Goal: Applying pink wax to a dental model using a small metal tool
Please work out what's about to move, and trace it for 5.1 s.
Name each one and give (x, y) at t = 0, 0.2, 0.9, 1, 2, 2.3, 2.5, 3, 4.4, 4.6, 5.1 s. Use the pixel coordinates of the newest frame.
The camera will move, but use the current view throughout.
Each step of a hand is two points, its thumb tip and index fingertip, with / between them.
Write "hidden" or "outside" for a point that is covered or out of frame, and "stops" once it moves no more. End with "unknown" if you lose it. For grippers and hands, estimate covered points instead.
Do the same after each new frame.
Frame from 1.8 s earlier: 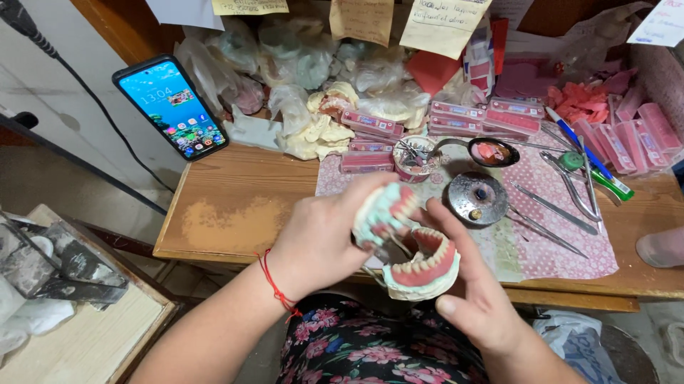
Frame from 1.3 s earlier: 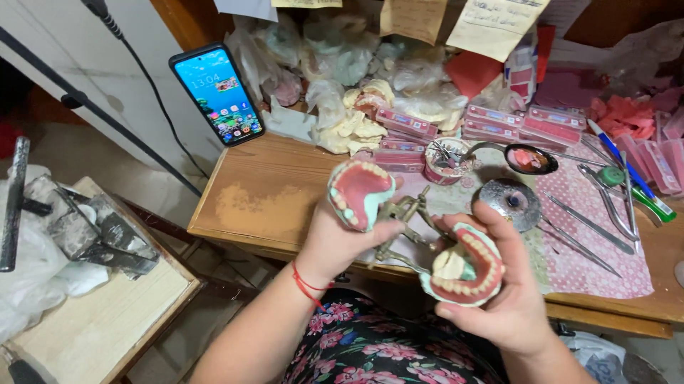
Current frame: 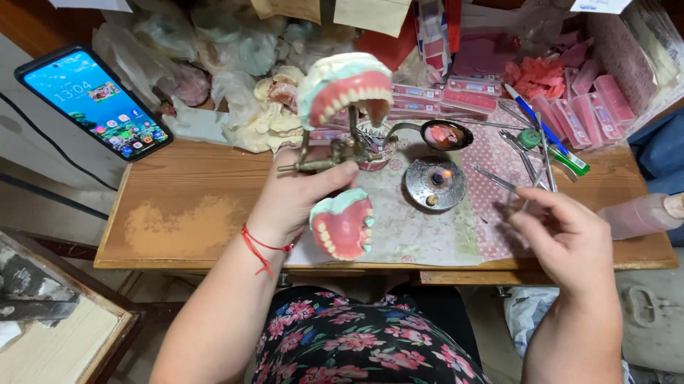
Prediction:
metal articulator with dental models: (342, 158) (360, 153) (360, 161) (360, 159) (362, 159) (362, 158) (362, 158) (361, 161) (357, 159) (355, 158) (349, 150)
thin metal wax spatula: (523, 207) (523, 198) (526, 168) (517, 158) (463, 230) (463, 232) (465, 241) (534, 159) (468, 254) (471, 255) (454, 224)
left hand: (357, 170)/(349, 177) (371, 164)/(368, 156) (370, 162)/(368, 157) (369, 161)/(368, 158) (372, 167)/(376, 160) (372, 166)/(373, 172) (371, 165)/(369, 178) (371, 166)/(370, 175) (366, 164)/(372, 160) (364, 164)/(371, 161) (357, 153)/(362, 164)
right hand: (514, 217)/(520, 191) (496, 210)/(504, 203) (543, 165)/(524, 163) (539, 151)/(521, 152) (479, 227)/(463, 226) (475, 234)/(461, 229) (476, 241)/(463, 237) (544, 146)/(522, 149) (477, 254)/(462, 252) (481, 256)/(466, 251) (477, 208)/(453, 219)

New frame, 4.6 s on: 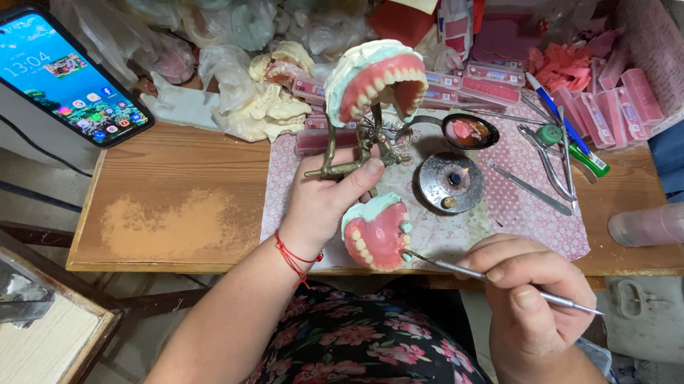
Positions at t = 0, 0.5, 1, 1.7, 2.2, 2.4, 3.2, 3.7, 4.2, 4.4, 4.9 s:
metal articulator with dental models: (366, 159) (360, 151) (359, 148) (352, 145) (357, 150) (356, 151) (344, 152) (342, 154) (342, 152) (345, 154) (350, 140)
thin metal wax spatula: (501, 282) (477, 240) (468, 232) (498, 235) (550, 179) (555, 183) (423, 303) (411, 304) (412, 303) (415, 305) (505, 223)
left hand: (377, 167)/(383, 163) (370, 155)/(374, 167) (369, 146)/(371, 156) (361, 147)/(366, 148) (363, 154)/(371, 149) (363, 153)/(371, 151) (355, 145)/(356, 171) (355, 146)/(345, 183) (355, 148)/(350, 181) (359, 149)/(347, 184) (370, 155)/(367, 141)
right hand: (519, 289)/(496, 278) (507, 225)/(478, 235) (494, 219)/(469, 225) (538, 225)/(503, 223) (566, 178)/(551, 170) (571, 181)/(556, 176) (408, 296)/(425, 308) (400, 301)/(423, 312) (403, 298)/(425, 312) (405, 298)/(426, 313) (495, 234)/(500, 212)

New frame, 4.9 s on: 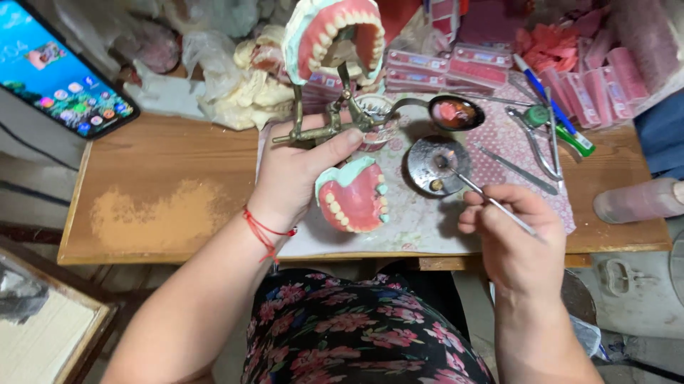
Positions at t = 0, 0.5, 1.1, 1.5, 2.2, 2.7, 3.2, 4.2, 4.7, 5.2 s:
metal articulator with dental models: (337, 123) (372, 122) (368, 126) stops
thin metal wax spatula: (493, 202) (525, 133) (502, 164) (467, 200) (478, 222) (515, 208) (528, 134) (478, 201) (530, 179) (530, 129)
left hand: (357, 137)/(354, 123) (384, 131)/(378, 117) (380, 140)/(384, 124) (384, 139)/(390, 128) (383, 140)/(388, 131) (380, 139)/(386, 127) (379, 137)/(383, 137) (382, 137)/(384, 139) (382, 136)/(384, 139) (380, 134)/(364, 155)
right hand: (483, 212)/(488, 191) (560, 126)/(537, 128) (543, 149)/(516, 162) (496, 187)/(479, 196) (497, 223)/(487, 215) (536, 207)/(522, 200) (552, 123)/(526, 127) (497, 199)/(475, 196) (560, 166)/(529, 174) (555, 118)/(531, 124)

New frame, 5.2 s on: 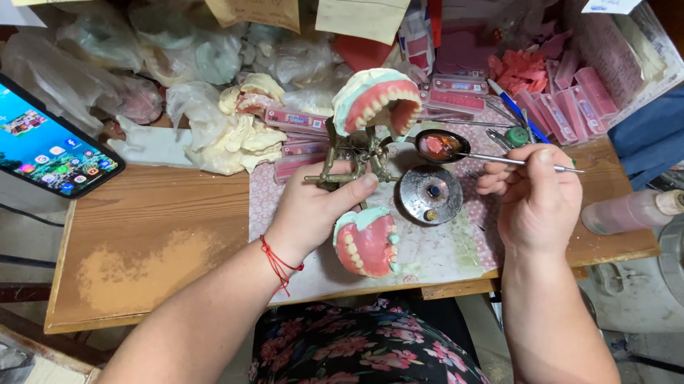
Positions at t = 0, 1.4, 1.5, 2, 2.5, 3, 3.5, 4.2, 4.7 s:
thin metal wax spatula: (515, 162) (484, 248) (480, 253) (477, 245) (479, 218) (511, 157) (484, 198) (484, 221) (468, 224)
left hand: (372, 179)/(357, 200) (373, 180)/(372, 188) (373, 180)/(371, 191) (373, 180)/(374, 187) (371, 180)/(373, 186) (372, 180)/(356, 203) (375, 181)/(377, 188) (375, 182)/(370, 195) (374, 183)/(376, 188)
right hand: (538, 152)/(515, 156) (512, 252)/(486, 243) (504, 255)/(480, 250) (492, 246)/(469, 240) (493, 210)/(475, 212) (536, 143)/(511, 148) (507, 177)/(480, 192) (513, 214)/(489, 217) (495, 216)/(470, 219)

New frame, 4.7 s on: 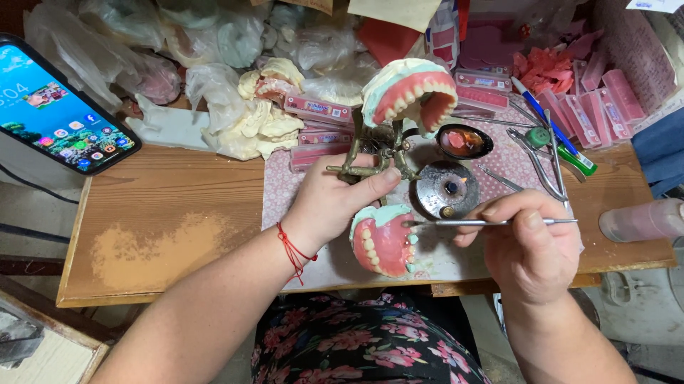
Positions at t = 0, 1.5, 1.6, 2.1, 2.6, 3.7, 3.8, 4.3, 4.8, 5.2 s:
thin metal wax spatula: (491, 222) (497, 231) (492, 236) (494, 243) (496, 239) (514, 192) (518, 194) (518, 196) (521, 195) (544, 170)
right hand: (521, 216)/(492, 218) (529, 229)/(494, 226) (522, 233)/(487, 232) (523, 247)/(487, 241) (528, 245)/(495, 236) (545, 179)/(521, 189) (549, 180)/(524, 190) (547, 183)/(524, 194) (550, 182)/(526, 193) (565, 159)/(539, 164)

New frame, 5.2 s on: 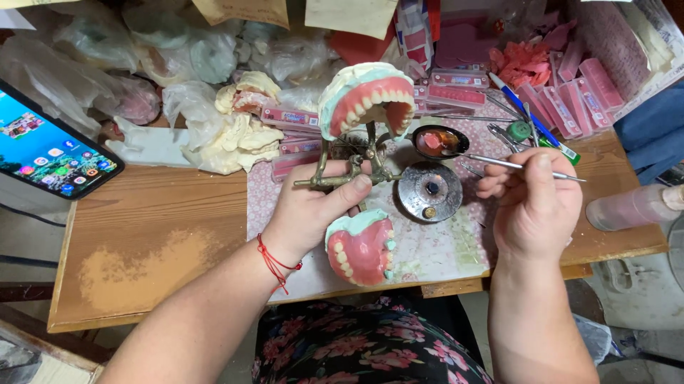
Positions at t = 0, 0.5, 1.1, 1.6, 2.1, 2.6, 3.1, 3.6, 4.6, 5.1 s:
thin metal wax spatula: (519, 166) (506, 206) (475, 231) (470, 225) (458, 223) (455, 228) (466, 234) (458, 225) (494, 194) (498, 193)
right hand: (539, 154)/(515, 161) (536, 189)/(505, 200) (497, 224)/(477, 226) (498, 213)/(474, 217) (489, 208)/(465, 214) (493, 215)/(463, 220) (497, 230)/(473, 228) (493, 211)/(466, 217) (528, 188)/(499, 190) (523, 180)/(499, 187)

